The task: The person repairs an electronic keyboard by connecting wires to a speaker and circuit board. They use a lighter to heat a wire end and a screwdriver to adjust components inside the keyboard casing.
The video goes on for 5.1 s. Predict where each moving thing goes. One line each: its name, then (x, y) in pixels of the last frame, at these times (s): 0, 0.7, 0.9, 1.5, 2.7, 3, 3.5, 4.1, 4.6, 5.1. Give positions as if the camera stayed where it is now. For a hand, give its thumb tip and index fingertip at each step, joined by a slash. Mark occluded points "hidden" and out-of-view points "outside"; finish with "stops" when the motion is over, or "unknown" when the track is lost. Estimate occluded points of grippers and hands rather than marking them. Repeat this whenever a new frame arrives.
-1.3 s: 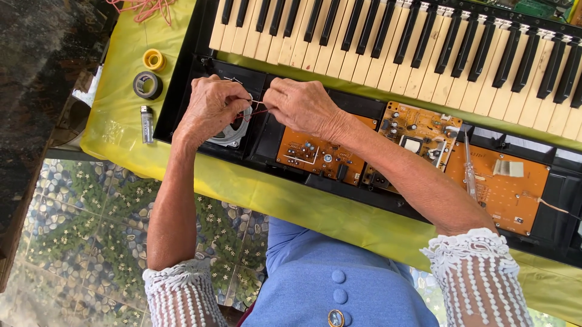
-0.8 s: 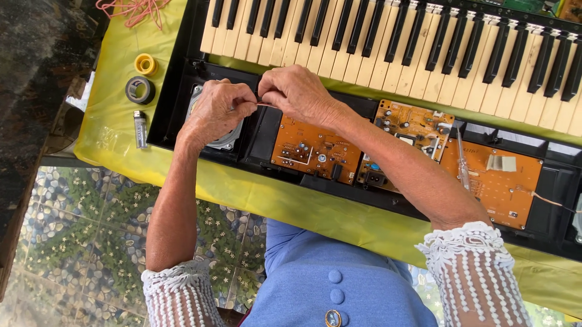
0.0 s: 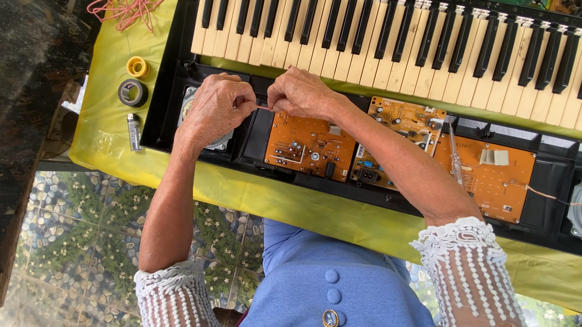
left hand: (251, 104)/(249, 109) (250, 97)/(248, 103) (258, 100)/(257, 102) (266, 109)/(260, 111) (268, 112)/(263, 114) (266, 109)/(262, 111) stops
right hand: (274, 109)/(271, 110) (276, 103)/(286, 106) (279, 102)/(289, 105) (272, 113)/(273, 108) (278, 103)/(274, 107) (274, 112)/(278, 108) (276, 109)/(281, 106) (279, 106)/(282, 106) (278, 111)/(274, 109) (275, 112)/(271, 110)

